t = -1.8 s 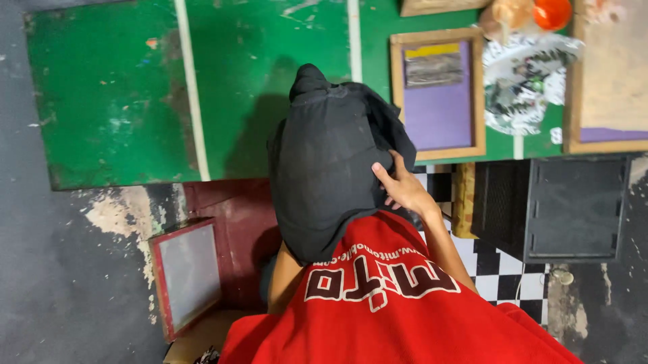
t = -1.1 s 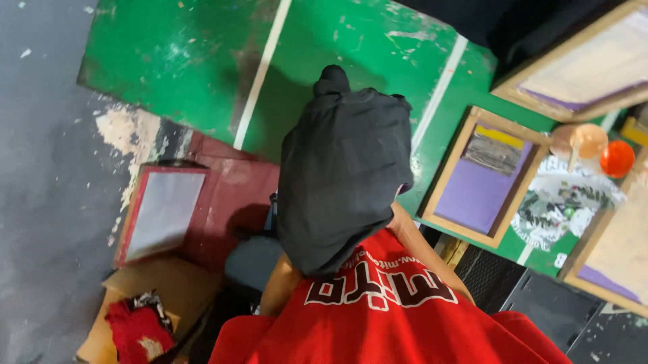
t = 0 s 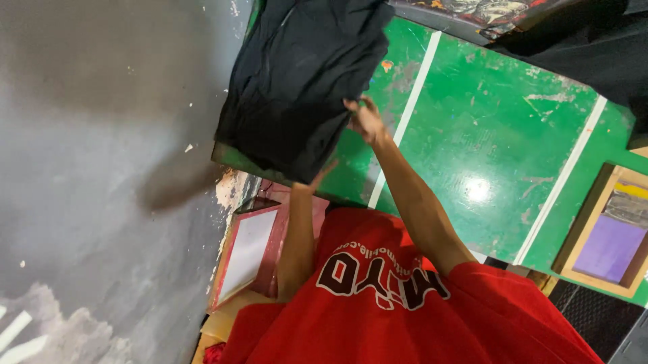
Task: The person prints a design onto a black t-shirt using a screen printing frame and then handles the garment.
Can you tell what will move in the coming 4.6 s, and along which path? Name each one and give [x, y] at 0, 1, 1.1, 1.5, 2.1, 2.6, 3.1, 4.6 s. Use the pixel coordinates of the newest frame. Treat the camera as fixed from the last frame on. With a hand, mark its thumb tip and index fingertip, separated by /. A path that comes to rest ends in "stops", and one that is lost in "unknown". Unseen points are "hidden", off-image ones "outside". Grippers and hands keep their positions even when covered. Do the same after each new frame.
stack of black t-shirts: [299, 81] [309, 55] stops
black t-shirt: hidden hidden [327, 62] [318, 81] [415, 139] [513, 198] [543, 254] [577, 214]
left hand: [325, 155]/[339, 151] [316, 131]/[312, 127] [302, 119]/[300, 116] [337, 142]/[340, 132] [353, 106]/[387, 103] [514, 209]/[511, 208] [519, 257]/[506, 236] [590, 169]/[565, 167]
right hand: [345, 101]/[352, 94] [332, 75]/[336, 72] [332, 73]/[328, 72] [326, 94]/[318, 85] [446, 180]/[432, 173] [511, 237]/[567, 211] [544, 269]/[573, 251] [596, 237]/[593, 234]

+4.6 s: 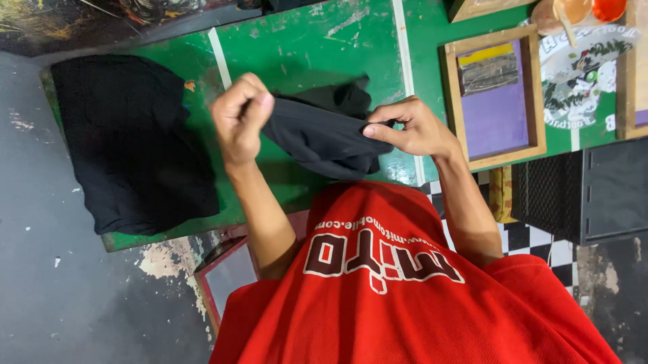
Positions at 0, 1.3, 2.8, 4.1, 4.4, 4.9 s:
black t-shirt: [326, 131] [381, 143] [376, 117] [369, 109] stops
left hand: [279, 101]/[271, 110] [391, 113]/[387, 85] [355, 115]/[357, 96] [373, 114]/[377, 102] [358, 122]/[345, 119] [350, 98]/[353, 94]
right hand: [368, 134]/[368, 132] [387, 123]/[393, 123] [390, 78]/[404, 61] [380, 131]/[387, 95] [410, 143]/[425, 140] [444, 86]/[381, 86]

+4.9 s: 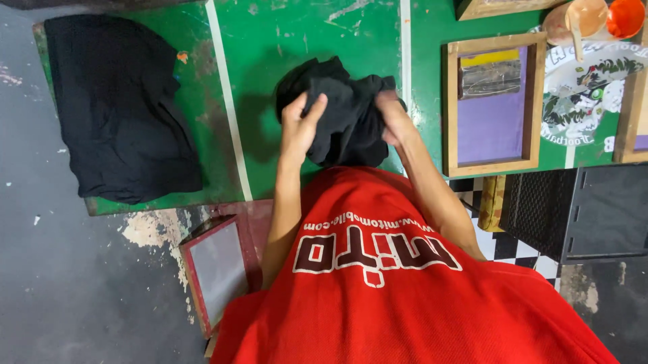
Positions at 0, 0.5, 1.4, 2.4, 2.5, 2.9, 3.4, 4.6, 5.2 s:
black t-shirt: [342, 113] [340, 112] [335, 117] [330, 114] [327, 116] [313, 121] [309, 112] [324, 112] [319, 112]
left hand: [324, 98]/[329, 94] [301, 105]/[313, 99] [332, 128]/[327, 100] [338, 124]/[332, 125] [339, 128]/[333, 126] [305, 130]/[307, 121] [336, 143]/[338, 115] [332, 120]/[332, 119] [317, 109]/[319, 117]
right hand: [421, 92]/[359, 87] [360, 98]/[364, 87] [356, 123]/[348, 118] [353, 118]/[353, 110] [351, 122]/[355, 122] [385, 95]/[380, 92] [349, 122]/[373, 89] [353, 78]/[360, 72] [329, 92]/[341, 52]

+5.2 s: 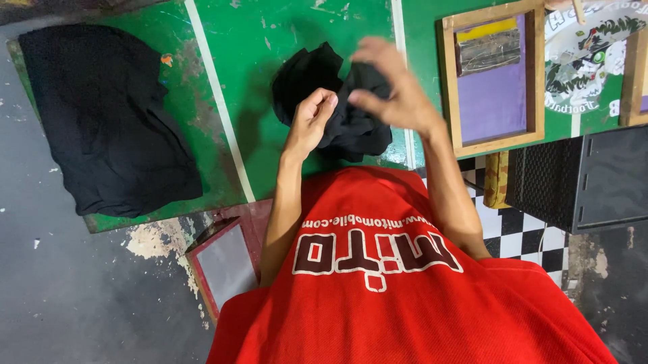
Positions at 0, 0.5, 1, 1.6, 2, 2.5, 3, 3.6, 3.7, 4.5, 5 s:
left hand: [334, 97]/[336, 106] [332, 117]/[332, 110] [320, 108]/[321, 116] [331, 106]/[329, 69] [336, 99]/[319, 78] [341, 111]/[335, 100] [350, 107]/[340, 99] [341, 118]/[335, 111] [340, 115]/[333, 117] [330, 120]/[322, 113] [333, 123]/[326, 118]
right hand: [353, 82]/[367, 38] [352, 89]/[353, 83] [381, 49]/[385, 43] [336, 106]/[350, 83] [344, 119]/[336, 101] [343, 94]/[344, 84] [349, 79]/[356, 73] [353, 114]/[354, 100] [360, 102]/[361, 94] [347, 121]/[347, 109] [338, 132]/[335, 120]

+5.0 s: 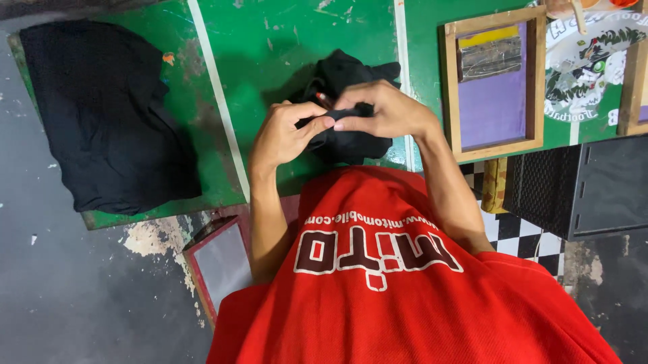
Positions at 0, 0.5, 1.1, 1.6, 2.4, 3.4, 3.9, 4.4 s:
black t-shirt: [346, 106] [343, 112] [348, 114] [347, 110] [355, 96] stops
left hand: [334, 120]/[327, 115] [329, 127]/[326, 120] [340, 120]/[322, 118] [304, 101]/[305, 90] [329, 100]/[325, 84] [320, 106]/[309, 90] [332, 114]/[306, 96] [325, 94]/[328, 99]
right hand: [338, 129]/[335, 117] [348, 132]/[348, 128] [361, 125]/[360, 114] [384, 95]/[377, 93] [367, 104]/[362, 41] [370, 87]/[366, 41] [367, 44]/[396, 61] [360, 95]/[344, 138]

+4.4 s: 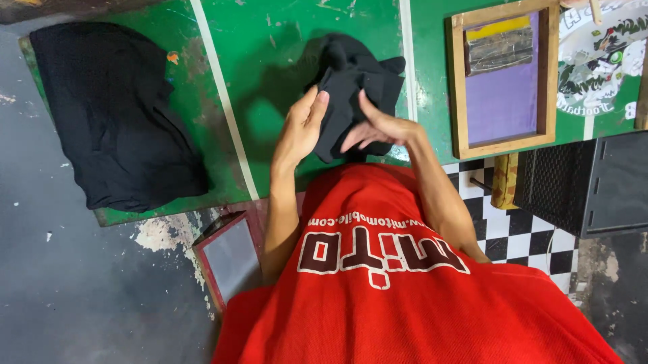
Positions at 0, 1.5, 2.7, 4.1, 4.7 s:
black t-shirt: [352, 96] [341, 64] [341, 70] [348, 77] [356, 65]
left hand: [325, 96]/[328, 100] [324, 116]/[319, 98] [276, 120]/[254, 101] [288, 116]/[298, 121] [317, 112]/[316, 127]
right hand: [362, 95]/[347, 138] [338, 110]/[342, 101] [387, 92]/[391, 88] [407, 81]/[372, 124] [324, 128]/[335, 88]

